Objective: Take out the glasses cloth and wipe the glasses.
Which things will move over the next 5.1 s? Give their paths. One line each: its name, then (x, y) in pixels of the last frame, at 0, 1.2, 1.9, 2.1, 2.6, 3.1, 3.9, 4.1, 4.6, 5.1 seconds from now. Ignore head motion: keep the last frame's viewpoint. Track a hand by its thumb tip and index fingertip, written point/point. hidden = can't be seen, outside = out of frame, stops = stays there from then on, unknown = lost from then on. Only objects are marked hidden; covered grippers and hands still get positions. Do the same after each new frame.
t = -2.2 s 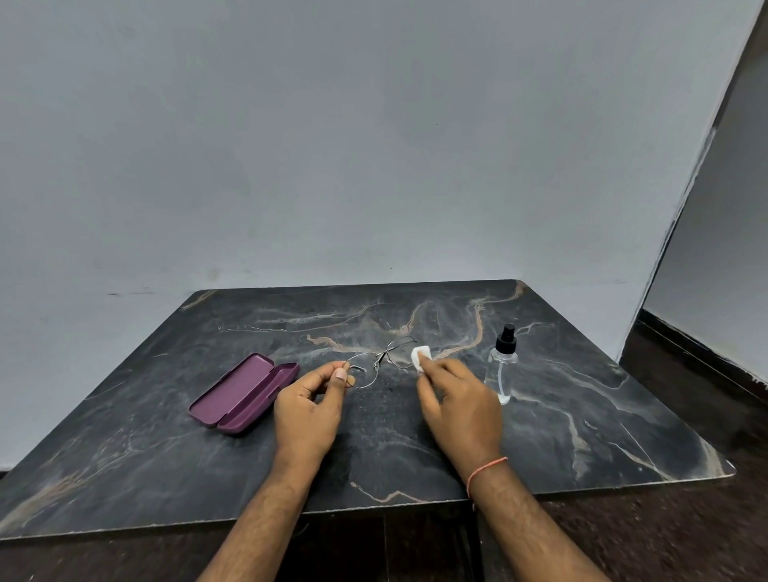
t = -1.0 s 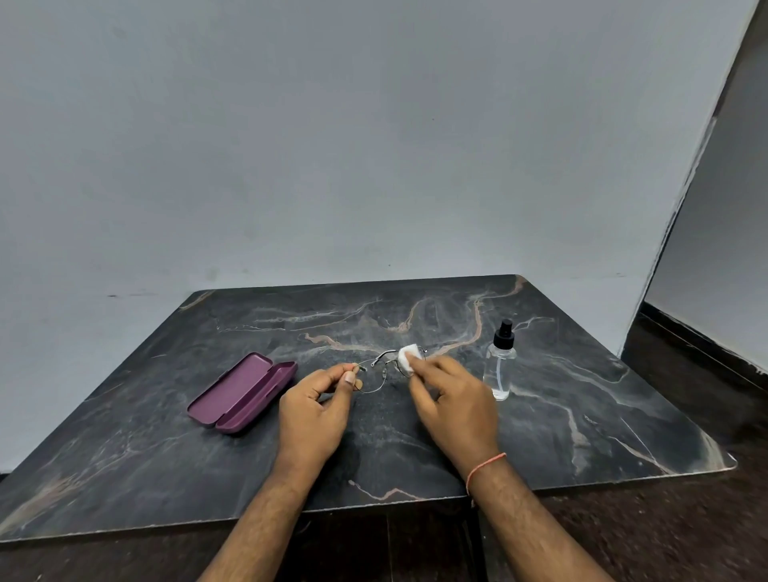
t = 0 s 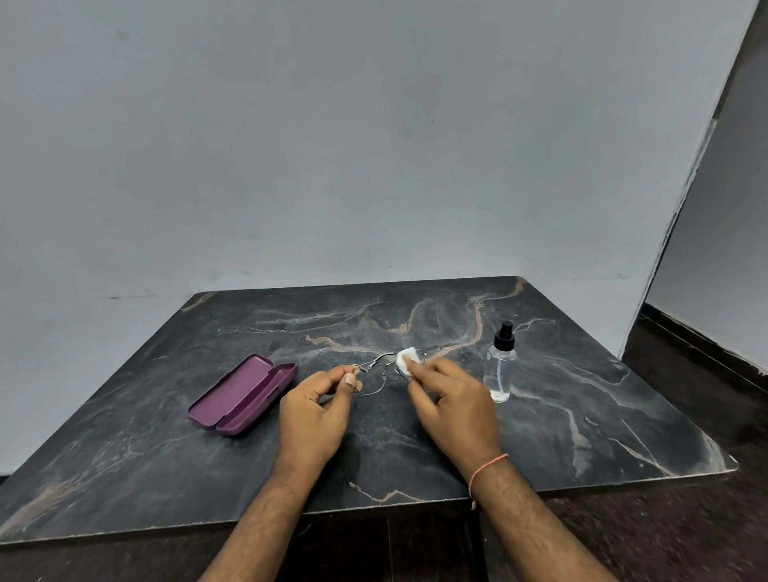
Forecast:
wire-frame eyeglasses: (386, 364) (380, 362) (391, 346) (392, 347) (395, 347) (396, 349) (386, 346) stops
white glasses cloth: (407, 359) (414, 379) (378, 381) (381, 380) (378, 383) (375, 379) (382, 382) stops
left hand: (348, 377)/(354, 366) (339, 369)/(341, 357) (348, 374)/(354, 361) (354, 377)/(354, 352) (354, 375)/(359, 352) (350, 376)/(358, 352) (375, 390)/(361, 350) (377, 390)/(362, 351) (381, 391)/(366, 352) (382, 392)/(363, 346)
right hand: (412, 378)/(406, 359) (418, 377)/(409, 375) (378, 372)/(365, 369) (381, 371)/(370, 367) (385, 372)/(364, 370) (376, 379)/(361, 369) (378, 377)/(362, 371) (383, 371)/(360, 375) (384, 371)/(359, 371) (387, 367)/(363, 368)

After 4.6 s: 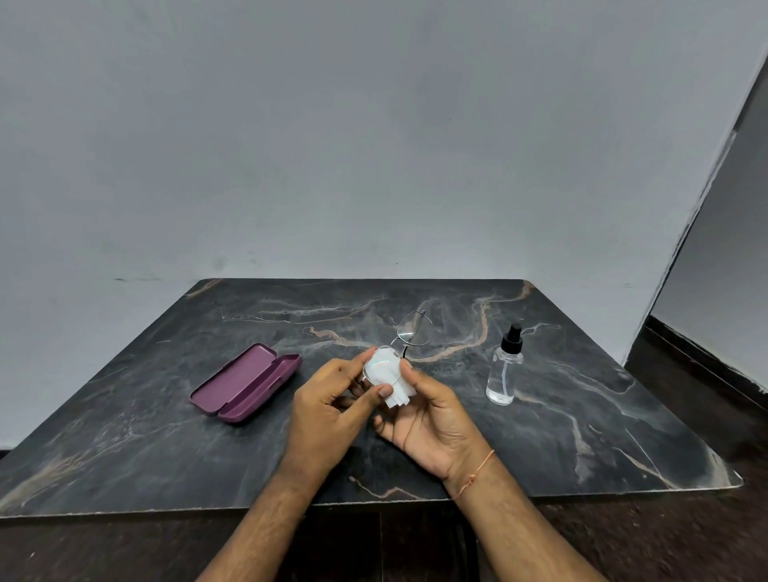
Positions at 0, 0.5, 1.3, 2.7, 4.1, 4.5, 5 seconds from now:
wire-frame eyeglasses: (396, 342) (397, 342) (392, 342) (397, 348) (410, 365) stops
white glasses cloth: (389, 374) (387, 372) (382, 374) (393, 386) (439, 365) stops
left hand: (386, 387)/(373, 347) (387, 388)/(370, 341) (384, 385)/(368, 342) (390, 390)/(375, 345) (398, 402)/(390, 358) stops
right hand: (391, 367)/(364, 365) (394, 364)/(369, 363) (387, 359)/(363, 364) (384, 371)/(363, 371) (450, 351)/(426, 351) (442, 352)/(429, 352) (442, 359)/(431, 350)

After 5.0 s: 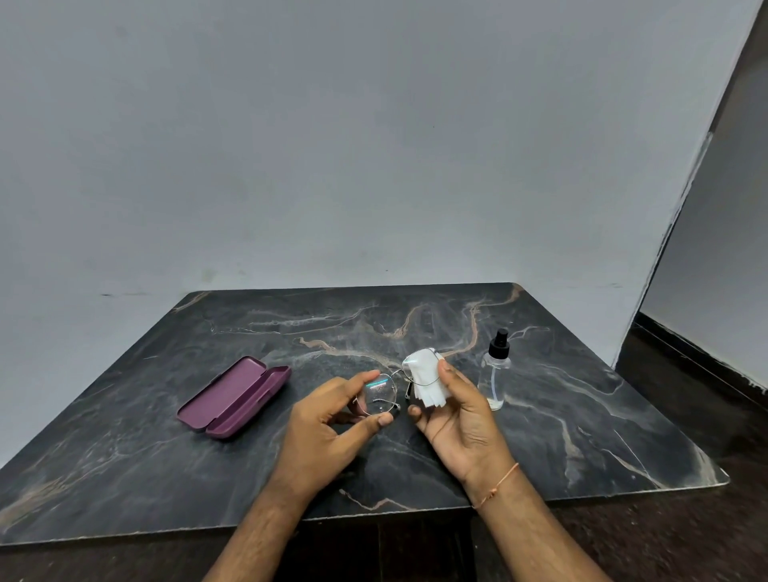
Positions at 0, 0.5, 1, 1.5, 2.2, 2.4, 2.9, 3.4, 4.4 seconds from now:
right hand: (429, 366)/(419, 358) (431, 364)/(400, 364) (427, 367)/(409, 366) (424, 370)/(415, 362) (422, 365)/(399, 364) (423, 365)/(408, 362) (423, 365)/(408, 359) (422, 365)/(408, 365) (426, 364)/(403, 363)

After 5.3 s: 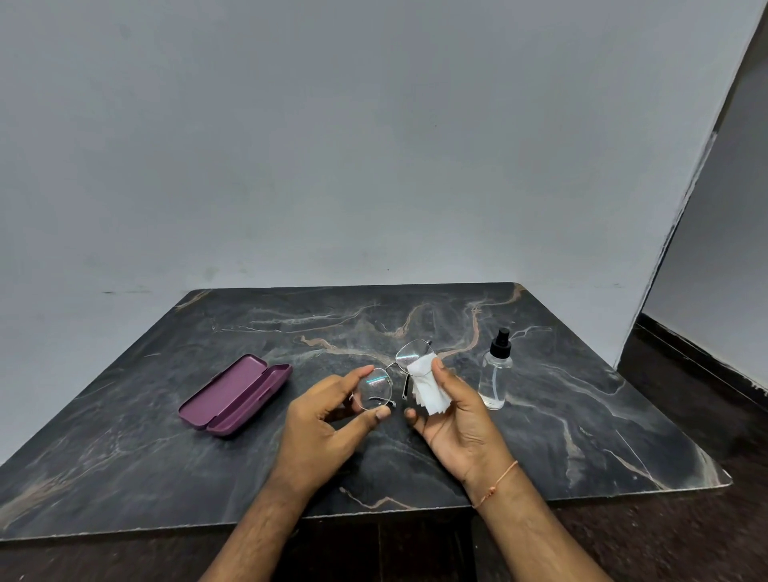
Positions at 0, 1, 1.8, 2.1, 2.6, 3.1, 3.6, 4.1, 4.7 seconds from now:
wire-frame eyeglasses: (395, 370) (397, 372) (398, 369) (400, 374) (400, 378) (394, 380) (388, 388) (392, 378) (395, 376)
white glasses cloth: (428, 383) (425, 380) (456, 355) (433, 362) (430, 360) (420, 378) (408, 388) (398, 398) (391, 401)
left hand: (384, 408)/(374, 363) (387, 412)/(377, 365) (390, 410)/(381, 367) (393, 412)/(382, 370) stops
right hand: (424, 363)/(408, 363) (430, 363)/(400, 366) (451, 361)/(455, 348) (439, 375)/(432, 352) (438, 378)/(427, 352) (429, 390)/(415, 373) (419, 397)/(402, 377) (404, 409)/(395, 401) (400, 412)/(385, 400)

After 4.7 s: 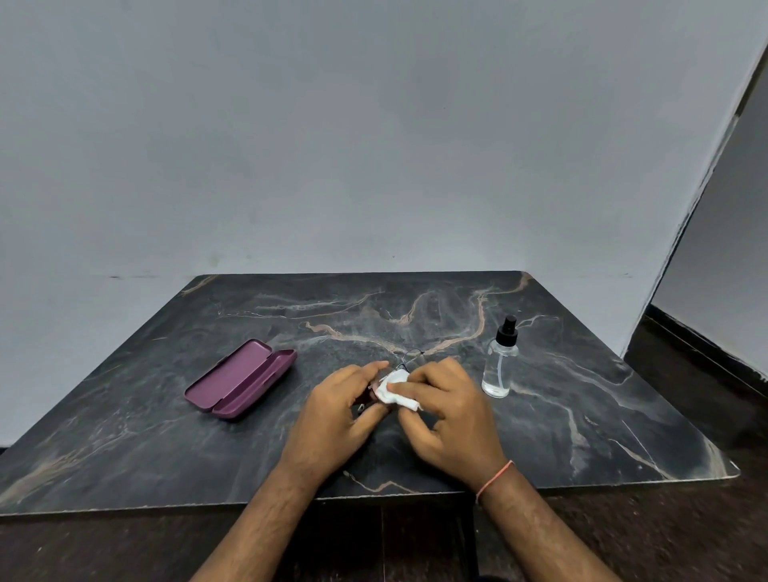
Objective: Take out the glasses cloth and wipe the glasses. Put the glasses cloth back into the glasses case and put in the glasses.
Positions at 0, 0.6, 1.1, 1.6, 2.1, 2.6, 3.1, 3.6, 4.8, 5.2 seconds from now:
wire-frame eyeglasses: (400, 362) (406, 360) (403, 363) (400, 366) (407, 381) (406, 404) (407, 404) (378, 415) stops
white glasses cloth: (395, 388) (393, 383) (401, 382) (405, 384) (459, 370) (461, 377) (451, 378) (389, 375) (370, 391) (349, 383)
left hand: (392, 402)/(389, 362) (391, 404)/(392, 363) (395, 405)/(389, 364) (397, 405)/(390, 364) (401, 410)/(395, 368) (392, 429)/(391, 386) (387, 427)/(384, 381) (371, 396)/(376, 394) (341, 381)/(344, 393) (321, 367)/(331, 369)
right hand: (404, 399)/(389, 386) (403, 396)/(388, 380) (409, 392)/(398, 377) (412, 393)/(400, 380) (456, 370)/(446, 363) (458, 379)/(449, 371) (447, 379)/(440, 367) (395, 387)/(384, 358) (409, 369)/(404, 387) (408, 370)/(412, 359)

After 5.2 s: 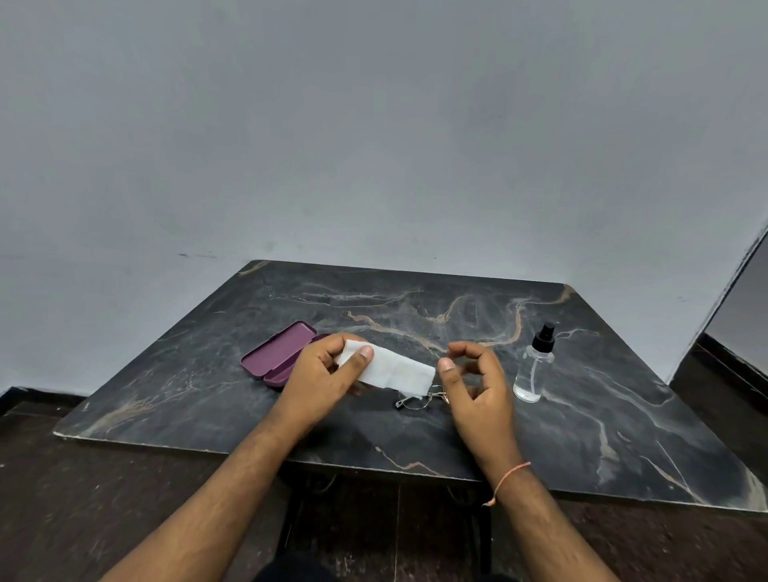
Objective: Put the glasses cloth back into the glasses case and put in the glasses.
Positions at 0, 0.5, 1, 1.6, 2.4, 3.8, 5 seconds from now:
white glasses cloth: (388, 368) (410, 385) (386, 365) (293, 329) (299, 354) (336, 368) (341, 375)
purple glasses case: (281, 354) (281, 354) (281, 354) (281, 354) (281, 354) (332, 359) (343, 362)
left hand: (364, 351)/(372, 354) (404, 351)/(410, 352) (357, 340)/(358, 340) (257, 340)/(256, 345) (274, 371)/(263, 381) (310, 383)/(316, 342) (310, 385)/(315, 384)
right hand: (444, 362)/(448, 352) (418, 390)/(414, 384) (410, 403)/(412, 384) (335, 319)/(336, 307) (330, 332)/(321, 330) (372, 369)/(367, 361) (373, 385)/(365, 378)

